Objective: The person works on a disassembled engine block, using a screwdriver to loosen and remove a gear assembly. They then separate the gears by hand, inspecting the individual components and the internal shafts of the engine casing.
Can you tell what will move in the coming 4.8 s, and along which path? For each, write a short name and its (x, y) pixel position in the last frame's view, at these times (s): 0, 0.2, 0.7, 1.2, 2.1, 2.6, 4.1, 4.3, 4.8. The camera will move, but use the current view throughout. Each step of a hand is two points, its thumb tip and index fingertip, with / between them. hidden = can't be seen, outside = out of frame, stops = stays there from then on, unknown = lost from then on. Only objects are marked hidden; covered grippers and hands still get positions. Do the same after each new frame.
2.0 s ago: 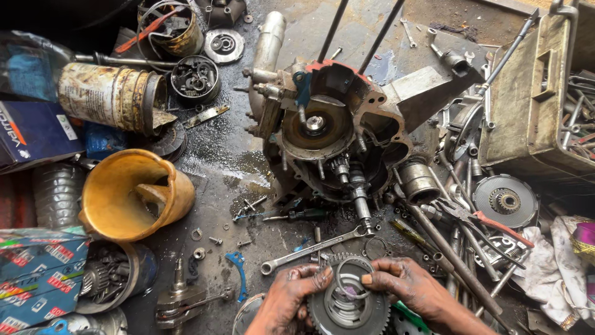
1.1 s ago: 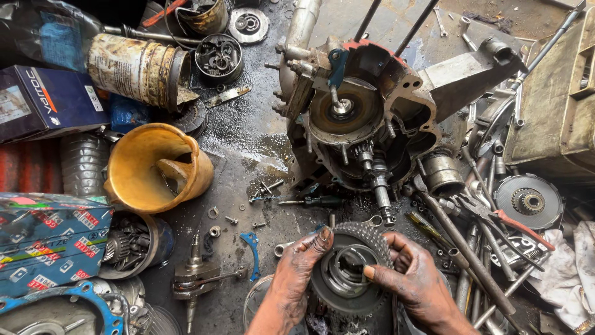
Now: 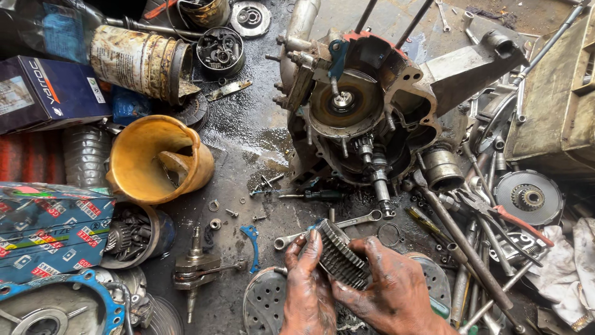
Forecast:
small steel gear: (351, 253) (357, 239) (360, 234) (373, 238) (370, 242) (362, 241) (337, 269) (379, 268) (408, 243)
medium steel gear: (345, 257) (348, 247) (351, 245) (364, 243) (361, 243) (353, 243) (322, 263) (329, 263) (329, 265)
large steel gear: (338, 261) (338, 252) (343, 250) (353, 247) (354, 245) (344, 242) (310, 260) (317, 259) (315, 262)
largest steel gear: (330, 263) (328, 255) (333, 253) (340, 252) (344, 245) (334, 243) (298, 259) (304, 256) (303, 259)
left hand: (310, 237)/(308, 236) (311, 238)/(306, 232) (326, 230)/(319, 227) (326, 242)/(321, 225) (293, 244)/(286, 231) (308, 245)/(314, 234) (300, 253)/(308, 223) (303, 255)/(308, 224) (309, 255)/(307, 228)
right hand: (336, 284)/(354, 242) (340, 274)/(358, 240) (340, 286)/(364, 225) (354, 275)/(368, 231) (363, 258)/(374, 215) (349, 266)/(369, 221) (344, 310)/(358, 228) (383, 281)/(372, 238) (413, 268)/(389, 249)

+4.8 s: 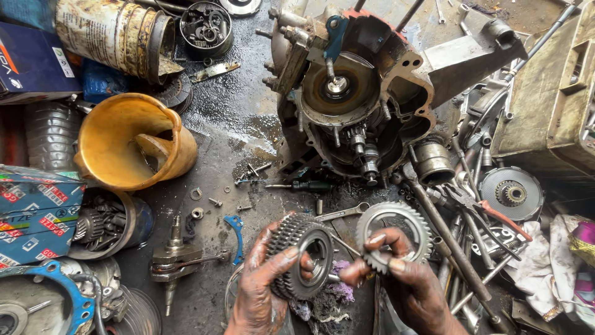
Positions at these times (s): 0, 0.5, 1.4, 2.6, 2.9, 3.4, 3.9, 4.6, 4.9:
small steel gear: (393, 238) (351, 261) (337, 257) (340, 255) (341, 255) (344, 252) (345, 253) (345, 255) (351, 252)
medium steel gear: (311, 259) (313, 245) (304, 251) (306, 248) (306, 248) (308, 249) (309, 251) (311, 248) (313, 253)
large steel gear: (297, 255) (301, 243) (290, 246) (292, 244) (292, 244) (294, 243) stops
left hand: (290, 248)/(290, 219) (314, 257)/(307, 220) (298, 251)/(295, 220) (300, 247)/(296, 219) (301, 251)/(297, 219) (304, 247)/(300, 216) (306, 251)/(298, 216) (314, 253)/(297, 219) (308, 248)/(300, 220)
right hand: (397, 264)/(373, 244) (371, 285)/(352, 272) (346, 300)/(346, 224) (348, 300)/(350, 221) (346, 301)/(352, 219) (353, 295)/(356, 217) (353, 286)/(356, 217) (364, 262)/(358, 221) (373, 255)/(367, 217)

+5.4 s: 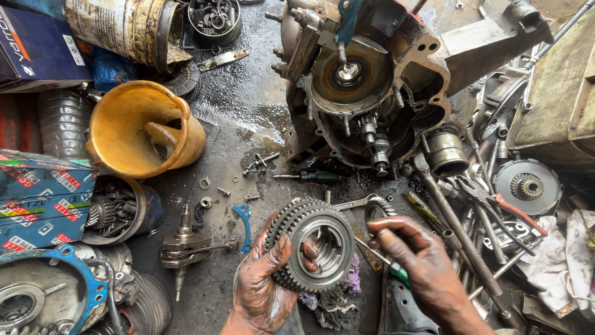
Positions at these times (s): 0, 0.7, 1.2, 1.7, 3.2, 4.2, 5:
small steel gear: (381, 221) (376, 238) (380, 244) (385, 255) (376, 246) (374, 252) (396, 257)
medium steel gear: (322, 249) (328, 258) (337, 256) (328, 258) (343, 265) (335, 267) (359, 249)
large steel gear: (303, 244) (308, 250) (316, 248) (310, 247) (305, 225) (306, 225) (316, 217)
largest steel gear: (288, 240) (293, 247) (302, 244) (296, 242) (286, 221) (287, 221) (301, 216)
left hand: (283, 234)/(291, 209) (286, 238)/(306, 210) (306, 237)/(312, 212) (294, 225)/(303, 216) (296, 259)/(292, 192) (284, 244)/(293, 193) (335, 255)/(313, 190)
right hand: (382, 238)/(373, 228) (358, 258)/(363, 245) (349, 255)/(366, 247) (359, 261)/(365, 257) (382, 297)/(389, 277) (370, 318)/(384, 292) (386, 258)/(389, 242)

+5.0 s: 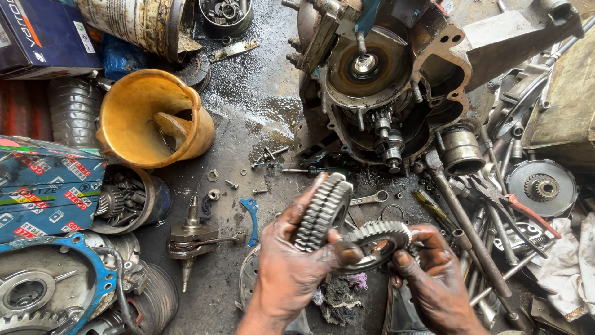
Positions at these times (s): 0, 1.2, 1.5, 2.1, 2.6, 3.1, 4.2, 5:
small steel gear: (407, 256) hidden hidden hidden (384, 277) (399, 253) (401, 231) (416, 241)
medium steel gear: (370, 247) (354, 255) (355, 258) (359, 274) (352, 260) (378, 251) (377, 239) (402, 243)
large steel gear: (330, 212) (322, 211) (320, 212) (337, 216) (322, 208) (308, 230) (349, 241) (388, 241)
largest steel gear: (315, 210) (309, 207) (308, 208) (325, 212) (309, 208) (295, 224) (327, 239) (330, 238)
left hand: (350, 250)/(327, 186) (342, 219)/(321, 186) (339, 215)/(321, 187) (359, 225)/(336, 188) (337, 209)/(323, 187) (314, 205)/(301, 197) (331, 226)/(340, 210) (308, 219)/(324, 213)
right hand: (397, 256)/(400, 241) (385, 255)/(374, 247) (383, 258)/(370, 249) (370, 259)/(357, 253) (391, 254)/(382, 239) (371, 271)/(382, 225) (343, 297)/(360, 230) (408, 255)/(414, 216)

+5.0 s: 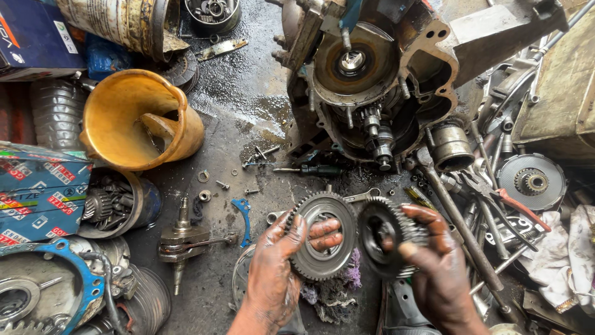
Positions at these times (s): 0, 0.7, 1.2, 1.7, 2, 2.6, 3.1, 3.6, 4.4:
small steel gear: (409, 237) hidden hidden hidden (402, 246) (426, 227) (422, 230) (412, 246) (392, 277)
medium steel gear: (395, 239) hidden hidden hidden hidden (399, 232) (392, 232) (374, 251) (352, 273)
large steel gear: (381, 238) (381, 262) (368, 251) (361, 251) (361, 251) (304, 236) (313, 239) (367, 258) (340, 276)
largest steel gear: (322, 236) (321, 243) (313, 237) (310, 234) (310, 235) (299, 234) (307, 238) (360, 268) (327, 278)
left hand: (300, 217)/(316, 211) (327, 234)/(326, 217) (330, 233)/(322, 211) (323, 231)/(319, 211) (323, 232)/(318, 209) (272, 208)/(288, 226) (265, 207)/(293, 215) (343, 246)/(327, 204) (338, 279)/(339, 223)
right hand: (401, 252)/(407, 212) (431, 256)/(402, 216) (415, 246)/(399, 216) (405, 252)/(395, 214) (396, 261)/(393, 211) (416, 250)/(431, 202) (406, 251)/(422, 203) (390, 303)/(390, 218) (365, 311)/(367, 223)

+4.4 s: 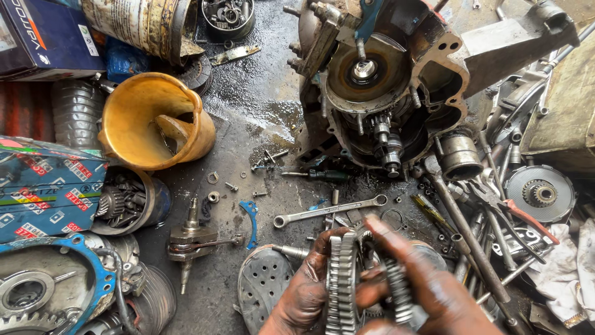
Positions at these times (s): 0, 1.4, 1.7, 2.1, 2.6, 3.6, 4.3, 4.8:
small steel gear: (398, 284) (396, 246) (402, 246) (406, 243) (400, 242) (397, 236) (399, 238) (410, 267)
medium steel gear: (358, 279) (363, 261) (359, 255) (368, 258) (364, 257) (334, 255) (330, 254) (355, 260)
large steel gear: (347, 281) (344, 258) (332, 255) (339, 254) (332, 252) (305, 257) (302, 257) (320, 266)
largest steel gear: (334, 283) (319, 287) (305, 290) (309, 294) (298, 293) (260, 289) (258, 289) (268, 289)
left hand: (345, 284)/(346, 229) (336, 264)/(327, 231) (330, 261)/(320, 220) (331, 275)/(325, 219) (333, 265)/(328, 215) (312, 244)/(312, 207) (310, 242)/(314, 209) (307, 251)/(316, 234)
right hand: (371, 317)/(374, 229) (426, 238)/(406, 218) (433, 239)/(414, 219) (440, 238)/(421, 214) (434, 240)/(414, 215) (434, 238)/(415, 214) (443, 234)/(420, 218) (384, 285)/(380, 253)

